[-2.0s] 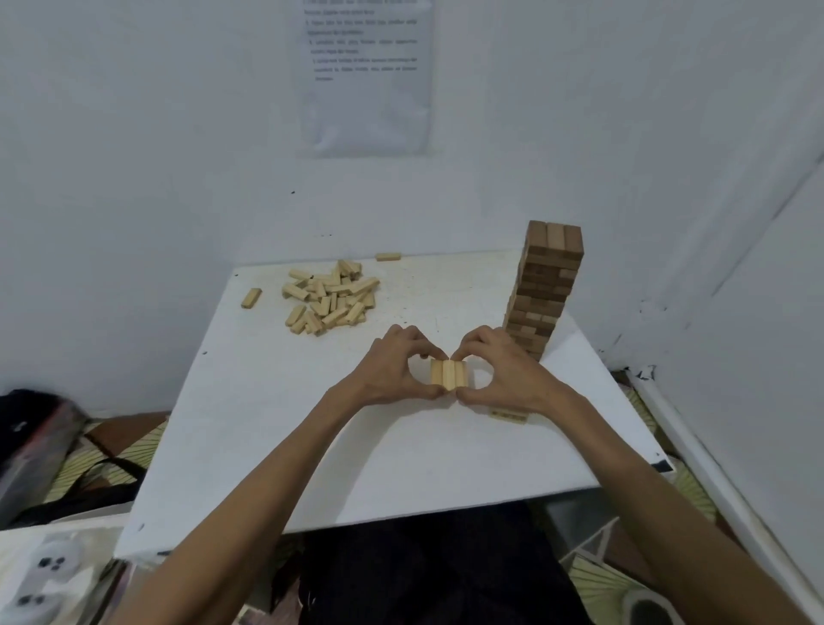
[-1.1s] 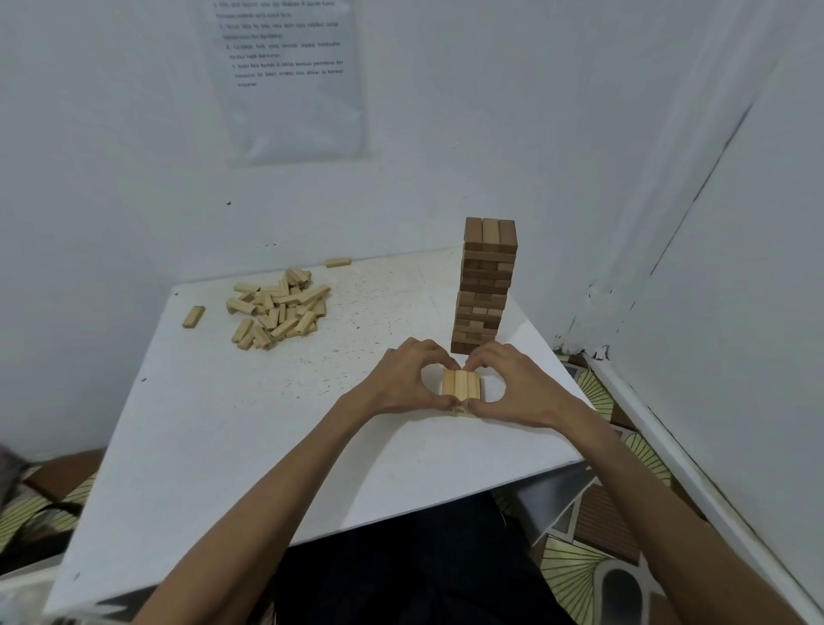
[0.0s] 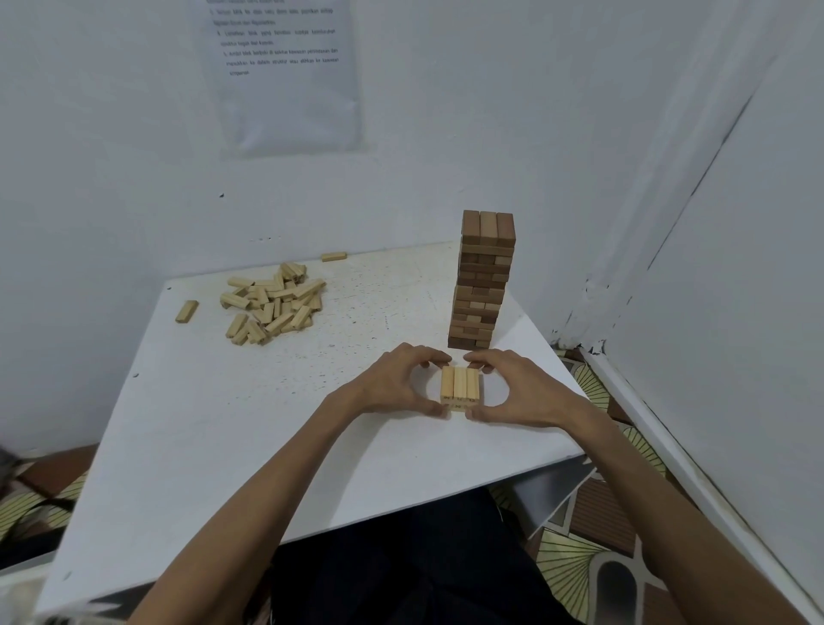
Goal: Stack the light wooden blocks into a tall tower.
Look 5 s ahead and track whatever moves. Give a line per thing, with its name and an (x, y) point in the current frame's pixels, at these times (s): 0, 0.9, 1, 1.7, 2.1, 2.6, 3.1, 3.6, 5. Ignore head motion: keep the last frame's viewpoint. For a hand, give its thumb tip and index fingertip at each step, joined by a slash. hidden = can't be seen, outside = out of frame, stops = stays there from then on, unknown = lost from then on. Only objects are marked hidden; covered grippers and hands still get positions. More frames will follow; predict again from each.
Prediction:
row of three light wooden blocks: hidden hidden hidden hidden hidden hidden (267, 330) (290, 343) (319, 401)
left hand: (448, 412)/(449, 359) (453, 401)/(451, 367) (453, 403)/(450, 367) (397, 372)/(397, 355) (296, 352)/(297, 338) (262, 340)/(251, 327) (260, 339)/(253, 330) (270, 359)/(262, 345) (317, 418)/(308, 382)
right hand: (468, 412)/(466, 356) (464, 405)/(463, 371) (464, 404)/(463, 370) (428, 372)/(423, 350) (340, 349)/(336, 337) (323, 313)/(301, 314) (282, 331)/(280, 327) (302, 353)/(307, 333) (326, 417)/(323, 387)

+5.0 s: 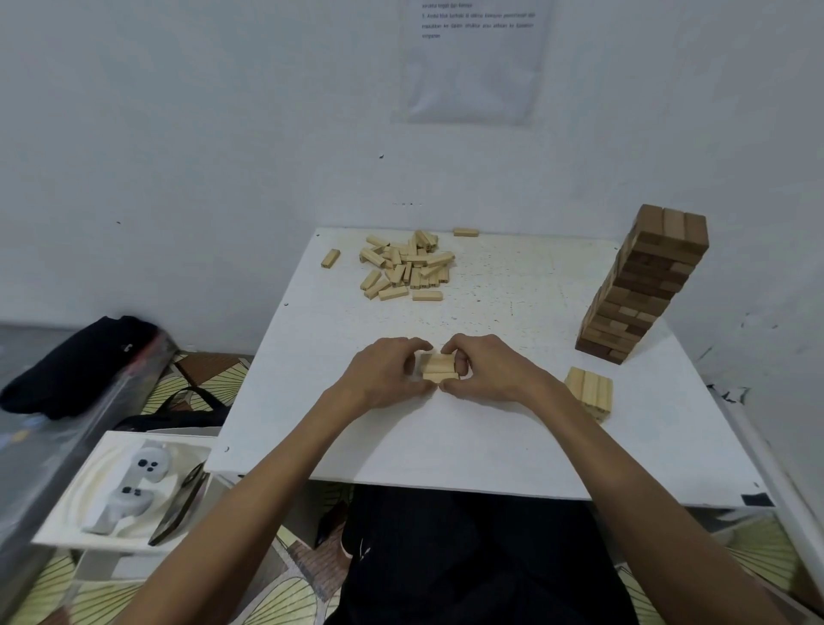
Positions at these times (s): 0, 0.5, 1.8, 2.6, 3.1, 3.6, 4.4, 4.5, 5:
row of three light wooden blocks: (439, 367) (438, 370) (444, 368) (575, 365) (595, 381) stops
left hand: (436, 382)/(431, 347) (429, 384)/(427, 355) (439, 388)/(432, 356) (564, 381)/(560, 352) (584, 399)/(584, 365) (583, 400)/(583, 368) (573, 400)/(578, 344) (565, 388)/(567, 337) (447, 324)/(447, 309)
right hand: (443, 384)/(443, 355) (449, 385)/(442, 351) (452, 386)/(450, 354) (580, 387)/(583, 355) (599, 403)/(606, 371) (600, 405)/(606, 371) (587, 405)/(601, 347) (582, 389)/(594, 340) (497, 338)/(493, 319)

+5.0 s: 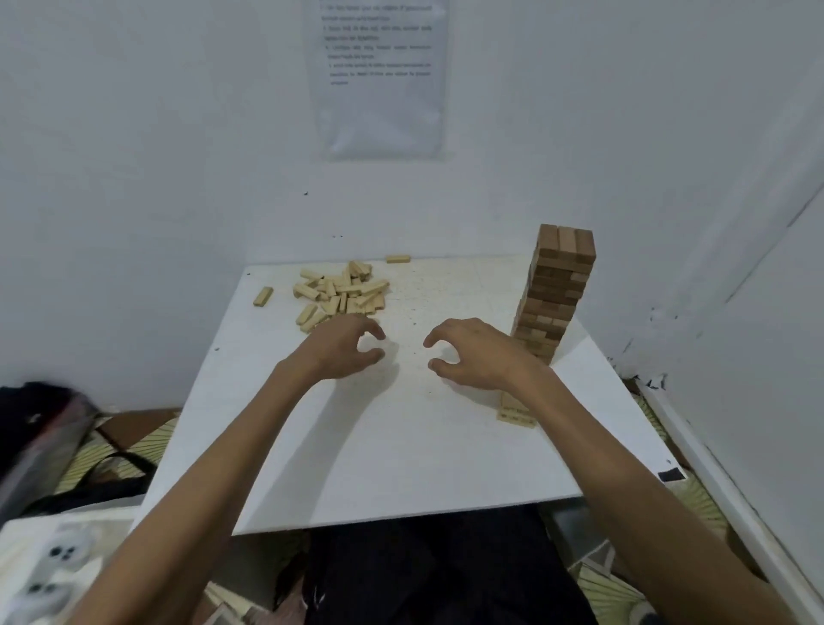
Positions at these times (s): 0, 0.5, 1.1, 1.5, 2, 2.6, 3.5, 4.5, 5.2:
row of three light wooden blocks: hidden hidden (345, 327) (355, 352) (370, 394) (382, 410) (381, 405) (473, 364) (522, 383)
left hand: (383, 350)/(383, 336) (319, 331)/(314, 320) (333, 331)/(320, 315) (345, 361)/(332, 346) (367, 408)/(363, 386) (372, 433)/(376, 391) (383, 423)/(378, 392) (472, 384)/(473, 349) (518, 399)/(516, 370)
right hand: (430, 359)/(426, 340) (361, 339)/(357, 323) (376, 332)/(357, 310) (382, 360)/(363, 326) (396, 395)/(391, 361) (392, 421)/(385, 387) (387, 424)/(384, 391) (478, 384)/(478, 349) (526, 404)/(526, 371)

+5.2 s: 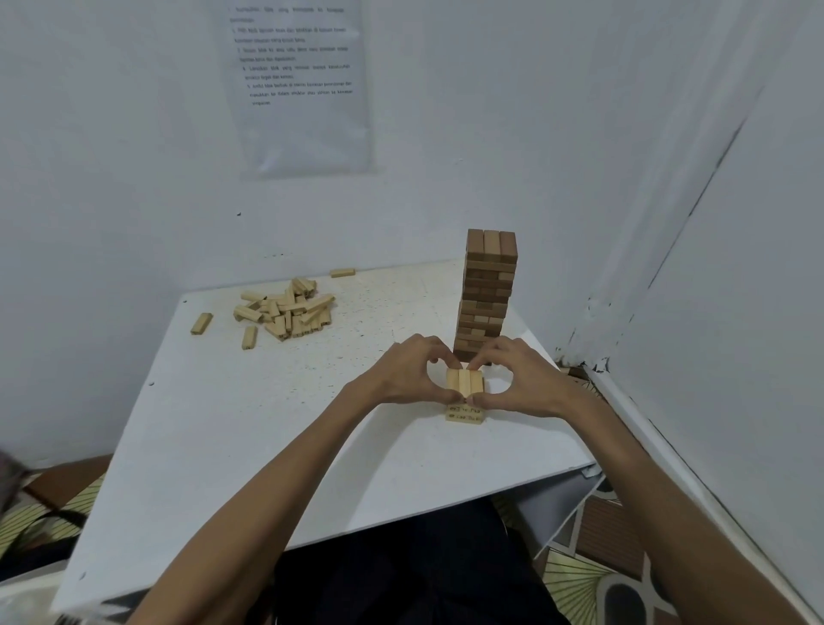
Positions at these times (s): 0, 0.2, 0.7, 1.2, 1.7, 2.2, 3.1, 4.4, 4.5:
left hand: (461, 397)/(458, 370) (463, 398)/(459, 371) (463, 401)/(461, 372) (464, 401)/(461, 371) (457, 415)/(457, 361) (402, 374)/(402, 353) (252, 350)/(246, 339) (257, 352)/(243, 362) (261, 346)/(250, 354)
right hand: (469, 401)/(468, 370) (470, 402)/(469, 370) (471, 404)/(471, 373) (472, 404)/(473, 373) (472, 403)/(474, 354) (431, 358)/(431, 349) (291, 343)/(290, 332) (306, 353)/(311, 349) (310, 352)/(315, 342)

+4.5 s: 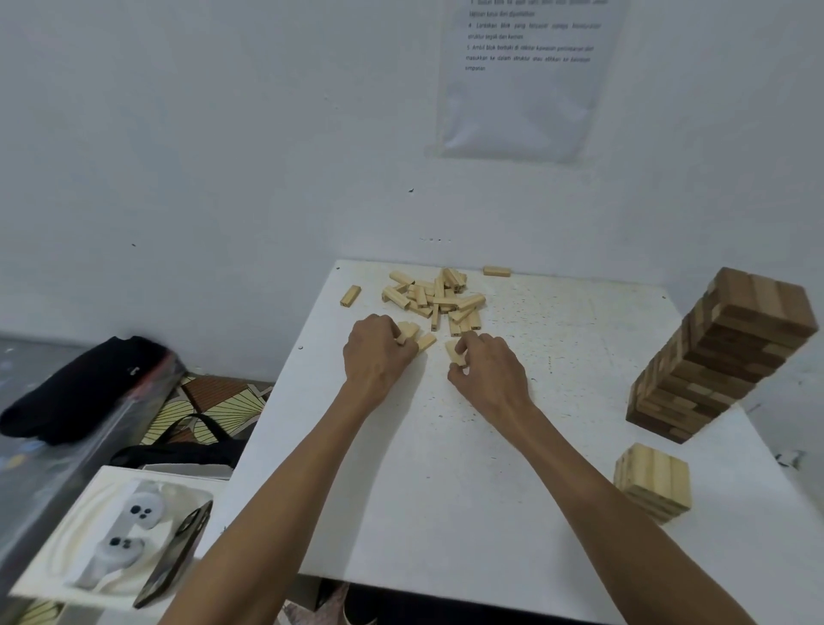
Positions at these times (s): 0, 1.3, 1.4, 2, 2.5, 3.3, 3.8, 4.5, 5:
row of three light wooden blocks: (427, 341) (462, 431) (464, 435) (469, 442) (469, 436) (473, 434) (549, 415) (685, 446) (674, 471)
left hand: (408, 340)/(395, 344) (451, 433)/(438, 408) (453, 441)/(444, 414) (478, 463)/(453, 416) (464, 453)/(452, 422) (465, 453)/(455, 415) (534, 433)/(529, 395) (661, 461)/(655, 418) (647, 484)/(644, 438)
right hand: (457, 360)/(463, 350) (487, 449)/(480, 436) (490, 453)/(482, 438) (485, 454)/(466, 404) (483, 448)/(467, 414) (483, 454)/(474, 412) (555, 438)/(553, 397) (684, 473)/(686, 429) (677, 497)/(672, 452)

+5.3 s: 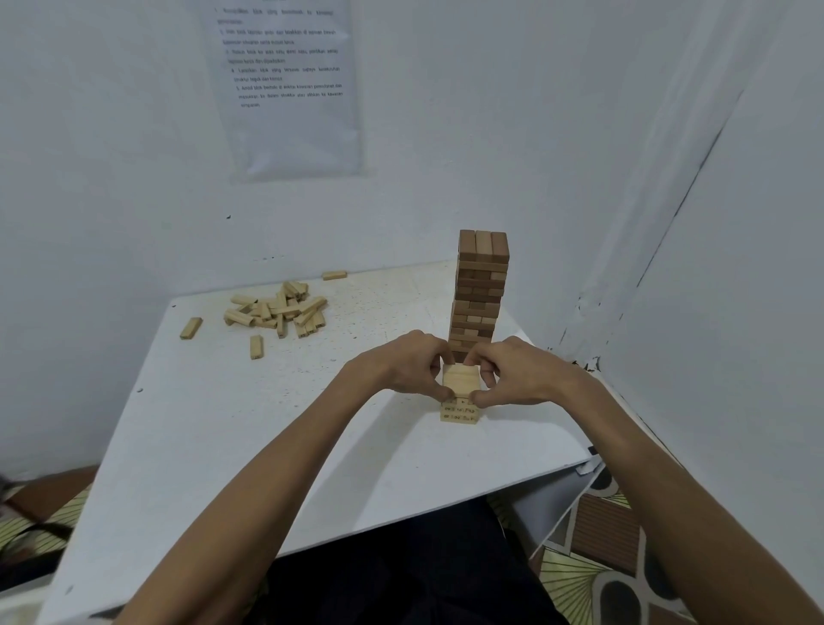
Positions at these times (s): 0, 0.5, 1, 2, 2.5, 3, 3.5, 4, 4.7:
left hand: (453, 393)/(450, 364) (453, 397)/(450, 367) (451, 401)/(452, 372) (448, 405)/(450, 374) (447, 407)/(446, 377) (438, 403)/(437, 349) (367, 368)/(362, 350) (268, 363)/(260, 348) (285, 331)/(266, 328)
right hand: (470, 397)/(466, 366) (471, 399)/(467, 367) (472, 403)/(465, 373) (469, 406)/(466, 374) (466, 409)/(465, 378) (462, 377)/(468, 343) (399, 339)/(407, 342) (306, 352)/(305, 338) (308, 340)/(297, 329)

